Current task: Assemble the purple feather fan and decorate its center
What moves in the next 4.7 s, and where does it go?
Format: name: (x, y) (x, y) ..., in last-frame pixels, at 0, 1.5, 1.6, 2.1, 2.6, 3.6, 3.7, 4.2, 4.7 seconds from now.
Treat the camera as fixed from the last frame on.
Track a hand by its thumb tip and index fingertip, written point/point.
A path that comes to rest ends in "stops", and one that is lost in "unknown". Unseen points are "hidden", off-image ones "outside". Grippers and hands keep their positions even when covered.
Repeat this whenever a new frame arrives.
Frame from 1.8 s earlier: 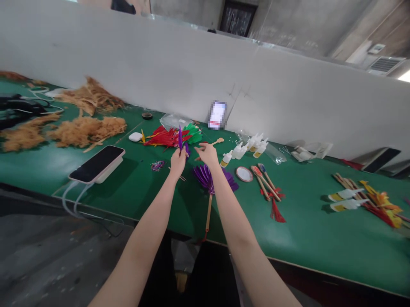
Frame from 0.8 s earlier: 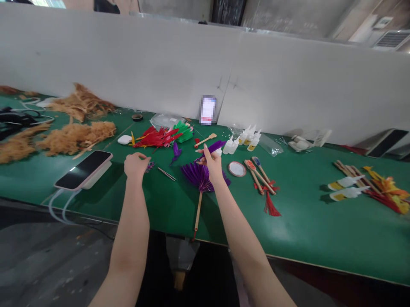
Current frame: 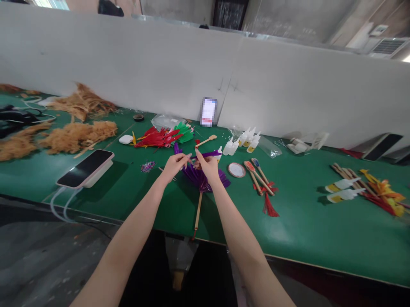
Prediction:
single purple feather: (209, 154) (198, 149) (196, 149) (182, 136) (194, 142) (183, 138) (187, 139) (179, 137) (180, 137)
left hand: (190, 155)/(190, 164) (183, 151)/(181, 160) (180, 150)/(180, 159) (176, 147)/(177, 153) (188, 150)/(190, 157) (187, 149)/(186, 158) stops
right hand: (196, 151)/(195, 162) (187, 156)/(186, 167) (187, 156)/(185, 168) (193, 151)/(188, 166) (194, 152)/(192, 169) (194, 151)/(189, 166) stops

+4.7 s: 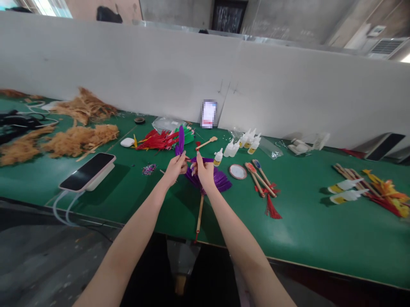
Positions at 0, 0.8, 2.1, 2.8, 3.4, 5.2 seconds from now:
single purple feather: (181, 140) (191, 145) (193, 153) (193, 145) (196, 149) (151, 140)
left hand: (188, 151)/(188, 161) (191, 155)/(187, 164) (192, 158)/(189, 165) (189, 157)/(190, 164) (194, 159)/(190, 165) (154, 147)/(160, 156)
right hand: (198, 152)/(193, 167) (192, 156)/(193, 161) (197, 155)/(194, 168) (198, 156)/(192, 166) (202, 155)/(198, 166) (174, 161)/(183, 165)

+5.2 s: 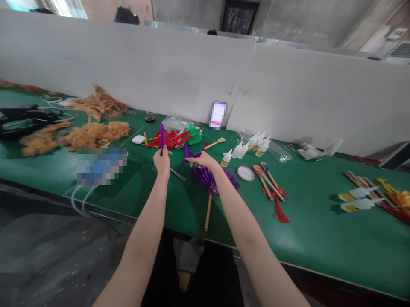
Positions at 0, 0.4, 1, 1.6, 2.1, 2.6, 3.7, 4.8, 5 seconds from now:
single purple feather: (163, 138) (176, 147) (210, 161) (204, 163) stops
left hand: (165, 144)/(170, 154) (182, 151)/(182, 155) (158, 159)/(157, 162) (190, 165)/(187, 169) (186, 161)/(185, 170) stops
right hand: (184, 159)/(193, 163) (178, 145)/(183, 150) (203, 151)/(192, 156) (196, 156)/(187, 159) (198, 155)/(187, 160) (196, 155)/(186, 160) (197, 156)/(187, 160) stops

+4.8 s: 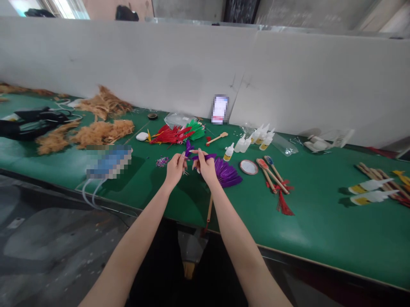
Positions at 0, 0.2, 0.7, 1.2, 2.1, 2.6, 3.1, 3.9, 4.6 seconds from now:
single purple feather: (207, 156) (207, 156) (207, 156) (205, 156) (205, 156) (207, 157) (199, 161) (199, 159) (212, 144)
left hand: (185, 154)/(185, 163) (187, 154)/(186, 162) (185, 153)/(188, 159) (187, 154)/(187, 159) (187, 154)/(184, 161) (188, 155)/(186, 163) (181, 151)/(182, 163) (182, 151)/(182, 166) (192, 142)/(196, 155)
right hand: (200, 149)/(191, 152) (200, 149)/(191, 152) (200, 149)/(193, 153) (199, 150)/(191, 153) (198, 150)/(191, 154) (198, 150)/(189, 156) (188, 159)/(186, 158) (187, 158)/(185, 161) (200, 141)/(199, 153)

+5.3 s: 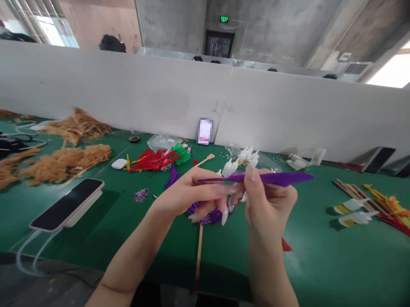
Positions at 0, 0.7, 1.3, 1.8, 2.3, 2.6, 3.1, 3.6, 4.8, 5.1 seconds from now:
single purple feather: (264, 178) (283, 192) (257, 178) (249, 177) (254, 179) (258, 179) (258, 178) (264, 177) (264, 175) (268, 175)
left hand: (232, 188)/(224, 213) (226, 186)/(224, 217) (219, 207)/(208, 234) (229, 211)/(208, 213) (231, 205)/(215, 217) (229, 192)/(222, 227) (238, 211)/(218, 226) (232, 206)/(227, 217) (229, 190)/(223, 208) (226, 188)/(230, 205)
right hand: (245, 168)/(237, 191) (239, 179)/(238, 188) (230, 174)/(231, 199) (226, 178)/(233, 205) (227, 183)/(235, 208) (234, 183)/(242, 212) (231, 182)/(236, 207) (238, 178)/(250, 211) (238, 177)/(243, 203) (242, 174)/(245, 198)

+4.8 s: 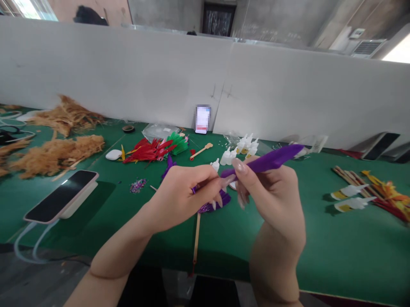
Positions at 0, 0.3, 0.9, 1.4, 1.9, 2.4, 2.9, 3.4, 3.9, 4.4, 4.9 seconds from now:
single purple feather: (264, 163) (268, 163) (268, 162) (277, 175) (276, 168) (275, 177) (279, 176) (277, 177) (273, 174) (270, 179) (275, 176)
left hand: (224, 181)/(218, 199) (221, 178)/(225, 196) (218, 176)/(217, 182) (205, 152)/(204, 166) (223, 179)/(222, 180) (221, 181)/(214, 198) (223, 192)/(215, 202) (219, 185)/(212, 194) (222, 188)/(215, 191) (225, 197)/(215, 207) (218, 200)/(199, 208)
right hand: (234, 166)/(239, 194) (239, 163)/(241, 189) (236, 166)/(239, 191) (237, 173)/(239, 195) (238, 166)/(241, 195) (234, 180)/(238, 204) (237, 178)/(239, 202) (234, 182)/(243, 209) (233, 178)/(241, 204) (233, 186)/(235, 212) (238, 179)/(242, 203)

